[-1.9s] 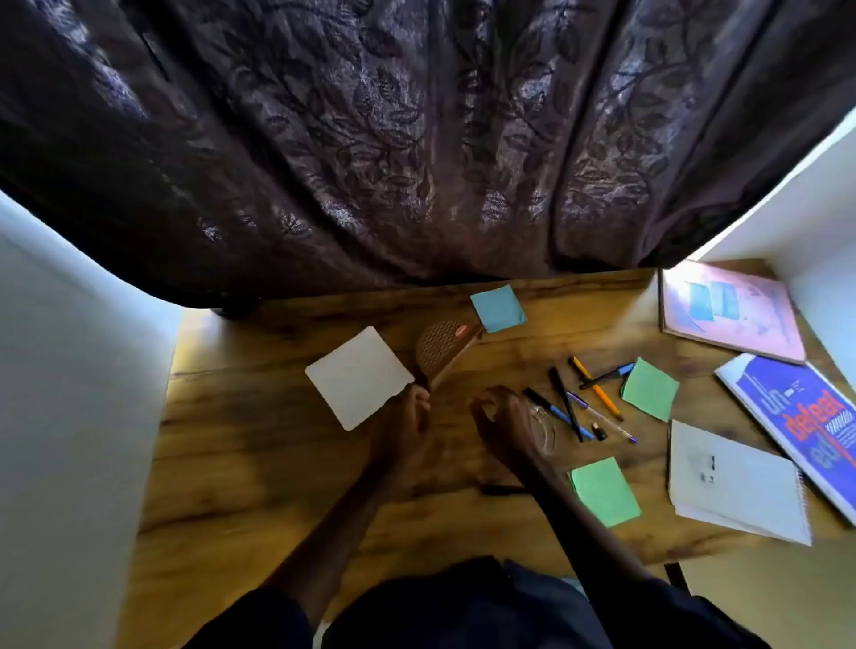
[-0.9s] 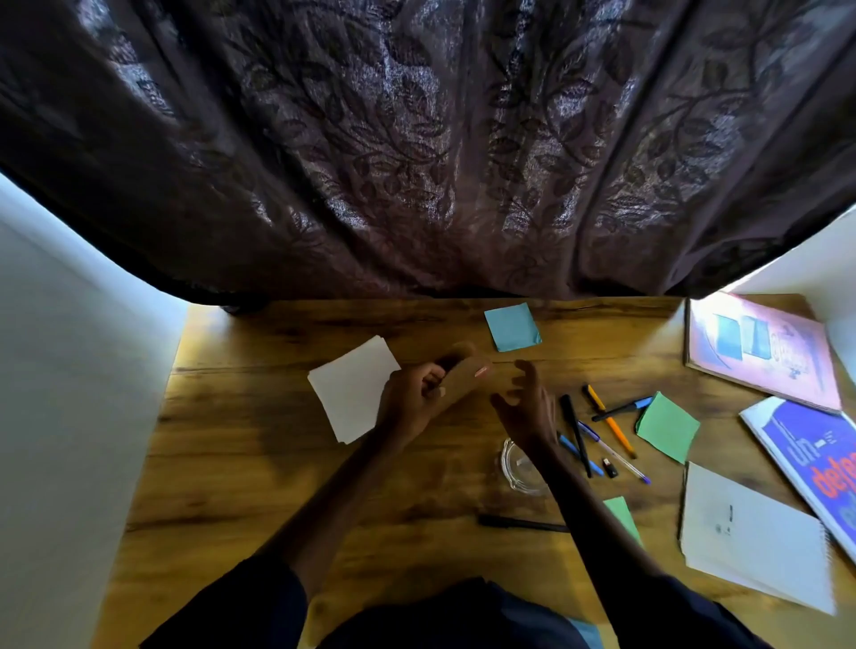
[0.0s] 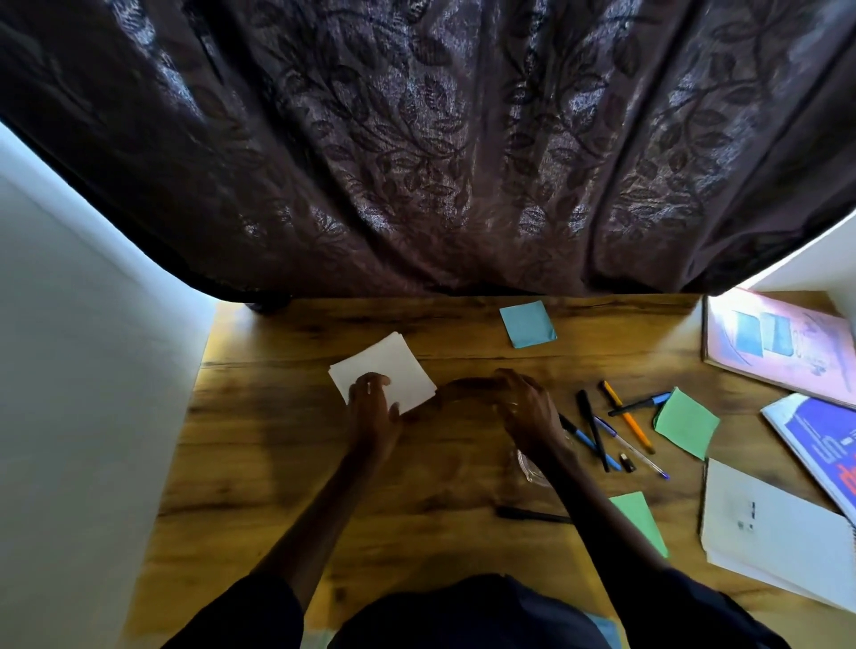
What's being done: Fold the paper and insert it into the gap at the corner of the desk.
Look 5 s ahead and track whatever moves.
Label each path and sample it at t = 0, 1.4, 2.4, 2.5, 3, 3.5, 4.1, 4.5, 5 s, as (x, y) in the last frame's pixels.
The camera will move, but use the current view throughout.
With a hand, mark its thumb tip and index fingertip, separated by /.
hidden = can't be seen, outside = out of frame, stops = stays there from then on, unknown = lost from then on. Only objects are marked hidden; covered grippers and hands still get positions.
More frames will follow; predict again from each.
white paper napkins: (385, 372) (385, 382) (384, 363) (381, 360) (381, 362) (443, 368) (492, 400) (504, 417) (506, 424)
brown wooden napkin holder: (471, 399) (493, 399) stops
left hand: (400, 409)/(388, 386) (365, 381)/(336, 350) (361, 371)/(357, 352) (358, 371)/(354, 355) (357, 358)/(354, 354) (400, 383)/(397, 377) (449, 400)/(435, 390) (489, 398)/(477, 391) (500, 403)/(490, 391)
right hand: (497, 408)/(499, 373) (403, 426)/(404, 401) (417, 364)/(420, 355) (413, 366)/(416, 352) (412, 354)/(419, 335) (490, 339)/(495, 339) (526, 369)/(526, 377) (483, 394)/(497, 387) (497, 399)/(504, 389)

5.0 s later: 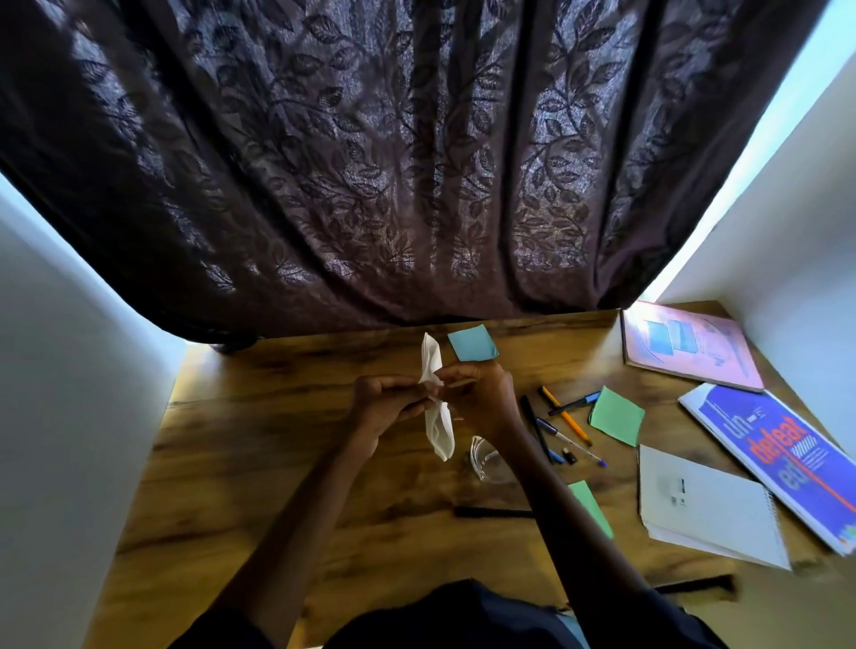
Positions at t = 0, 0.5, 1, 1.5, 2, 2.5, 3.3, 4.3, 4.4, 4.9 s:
white paper napkins: (435, 397) (433, 383) (423, 385) (437, 370) (427, 385) (431, 390) (422, 398) (416, 404) (416, 407) (397, 391)
brown wooden napkin holder: (435, 395) (435, 395) (435, 395) (435, 395) (431, 411) (435, 413) (426, 414) (420, 424) (426, 418) (410, 402)
left hand: (434, 389)/(426, 381) (432, 381)/(431, 377) (406, 344)/(414, 360) (401, 354)/(388, 340) (387, 404)/(376, 390) (414, 397)/(414, 380) (400, 413)/(397, 390) (428, 432)/(414, 421) (434, 427)/(406, 414) (416, 408)/(385, 412)
right hand: (432, 387)/(439, 379) (433, 382)/(434, 375) (419, 380)/(426, 366) (452, 356)/(443, 347) (444, 368)/(437, 362) (442, 376)/(437, 368) (440, 395)/(439, 386) (417, 415)/(432, 408) (432, 411)/(432, 412) (442, 400)/(440, 413)

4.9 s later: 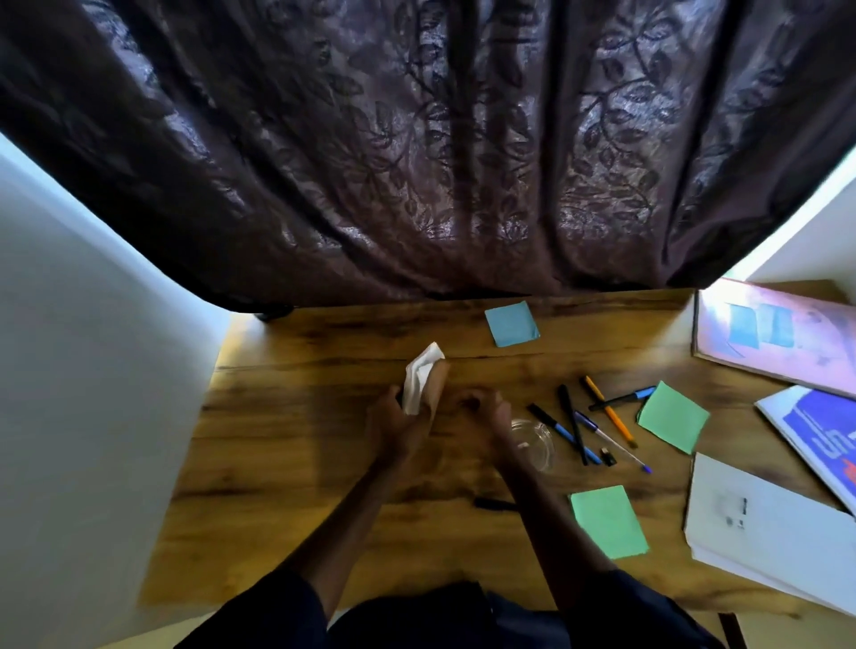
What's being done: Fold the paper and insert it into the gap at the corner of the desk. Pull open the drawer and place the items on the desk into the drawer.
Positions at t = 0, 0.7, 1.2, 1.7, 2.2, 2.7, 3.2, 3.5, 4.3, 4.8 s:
white paper napkins: (420, 376) (230, 349) (221, 357) (217, 368) stops
brown wooden napkin holder: (433, 387) (241, 357) (234, 362) stops
clear glass ashtray: (531, 446) (531, 446) (531, 446) (531, 446) (531, 446) (531, 446) (522, 449) (510, 447) (495, 445) (496, 445)
left hand: (437, 397)/(408, 394) (237, 365)/(220, 371) (228, 371)/(207, 381) (243, 378)/(190, 375) (354, 416)/(335, 376) (483, 442)/(493, 414) (505, 449)/(499, 428) (496, 453)/(486, 451) (480, 454)/(473, 453) (485, 472)/(477, 455)
right hand: (462, 393)/(462, 403) (315, 375)/(322, 371) (317, 388)/(318, 391) (323, 389)/(327, 386) (406, 412)/(408, 415) (546, 466)/(549, 455) (542, 462)/(557, 461) (536, 454)/(542, 466) (523, 445)/(525, 444) (576, 503)/(570, 503)

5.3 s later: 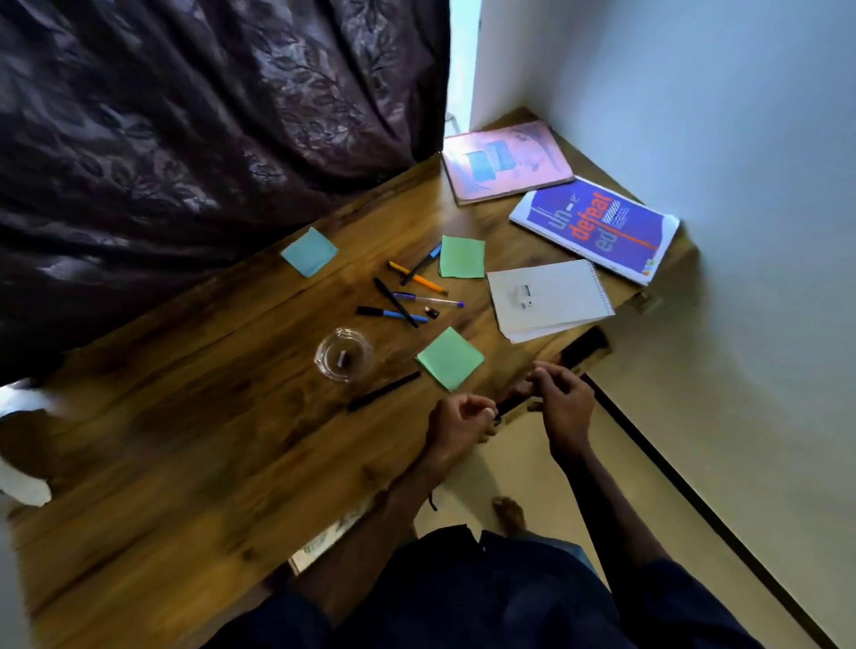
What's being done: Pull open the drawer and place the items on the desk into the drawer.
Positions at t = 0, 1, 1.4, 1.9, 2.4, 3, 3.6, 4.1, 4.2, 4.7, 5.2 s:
wooden desk drawer: (524, 389) (554, 375) (552, 381) (588, 369) (612, 367) (594, 378) (629, 415) (634, 433) (635, 433) (649, 427) (649, 427)
left hand: (488, 411)/(491, 408) (506, 388)/(519, 373) (505, 392)/(516, 381) (532, 433)/(551, 416) (627, 411)/(616, 405) (584, 433)/(575, 437) (649, 536)/(649, 539) (662, 585)/(653, 596) (665, 591)/(657, 605) (643, 569)/(628, 559) (485, 461)/(498, 453)
right hand: (539, 372)/(533, 368) (589, 336)/(556, 345) (580, 340)/(555, 353) (612, 375)/(582, 390) (627, 360)/(625, 363) (605, 401)/(611, 413) (646, 514)/(651, 505) (684, 562)/(687, 549) (687, 564)/(692, 550) (629, 559)/(640, 554) (538, 474)/(533, 479)

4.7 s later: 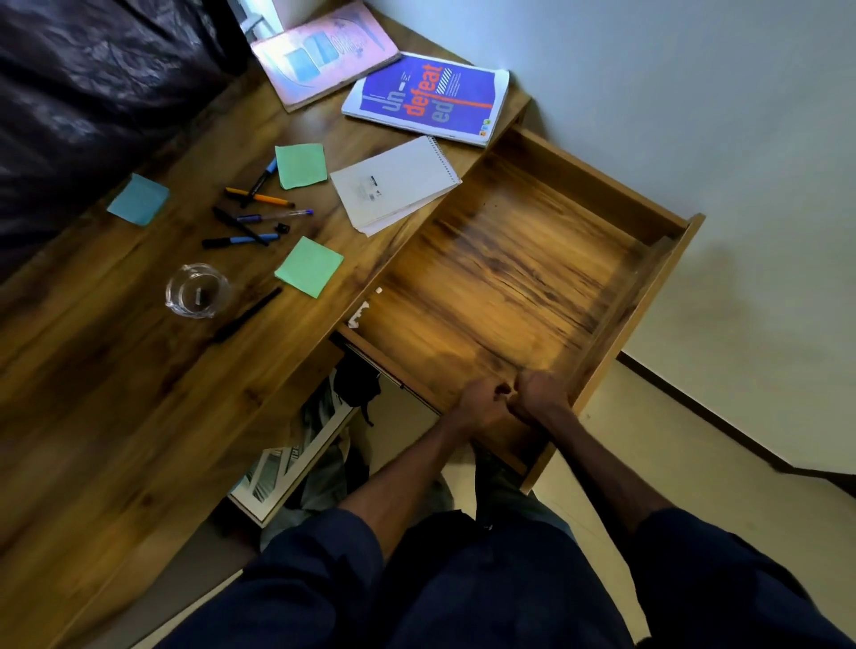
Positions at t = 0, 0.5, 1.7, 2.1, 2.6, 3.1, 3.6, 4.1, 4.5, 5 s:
small black sharpener: (282, 227) (282, 227) hidden (289, 229) hidden hidden hidden hidden (394, 327) (394, 327)
left hand: (511, 397)/(506, 396) (344, 344)/(358, 335) (268, 261)/(262, 246) (259, 259)/(255, 239) (326, 283)/(338, 266) (384, 336)/(386, 328) (385, 332)/(383, 319) (386, 320)/(389, 310) (354, 283)/(359, 271) (309, 255)/(313, 245)
right hand: (508, 397)/(520, 391) (399, 342)/(396, 349) (274, 222)/(280, 224) (282, 227)/(287, 223) (384, 276)/(386, 271) (399, 329)/(397, 325) (395, 325)/(395, 326) (397, 315)/(402, 302) (378, 252)/(381, 252) (338, 238)/(344, 239)

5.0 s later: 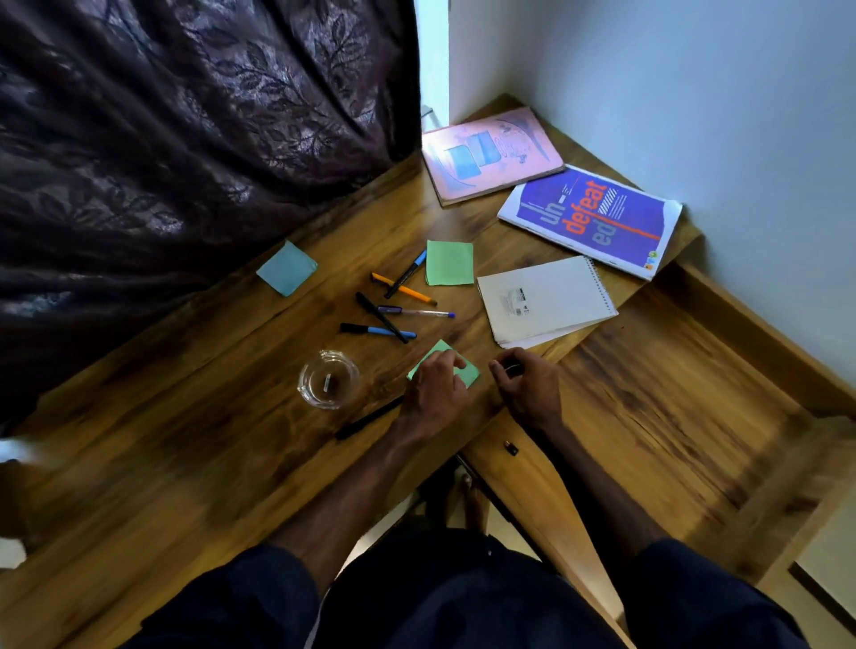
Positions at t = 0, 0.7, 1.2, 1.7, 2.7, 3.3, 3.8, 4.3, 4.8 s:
clear glass ashtray: (329, 380) (329, 380) (329, 380) (329, 380) (327, 379) (290, 392) (210, 437) (107, 531) (41, 592)
left hand: (457, 374)/(461, 362) (419, 343)/(428, 334) (446, 333)/(455, 328) (439, 344)/(448, 340) (284, 419)/(287, 410) (277, 406)/(278, 412) (191, 457)/(202, 456) (98, 566)/(98, 572) (17, 619)/(10, 631)
right hand: (492, 364)/(496, 364) (452, 342)/(454, 342) (480, 338)/(484, 338) (460, 345)/(462, 345) (349, 380)/(366, 383) (300, 386)/(315, 399) (210, 431)/(215, 422) (126, 486)/(136, 474) (147, 505)/(134, 503)

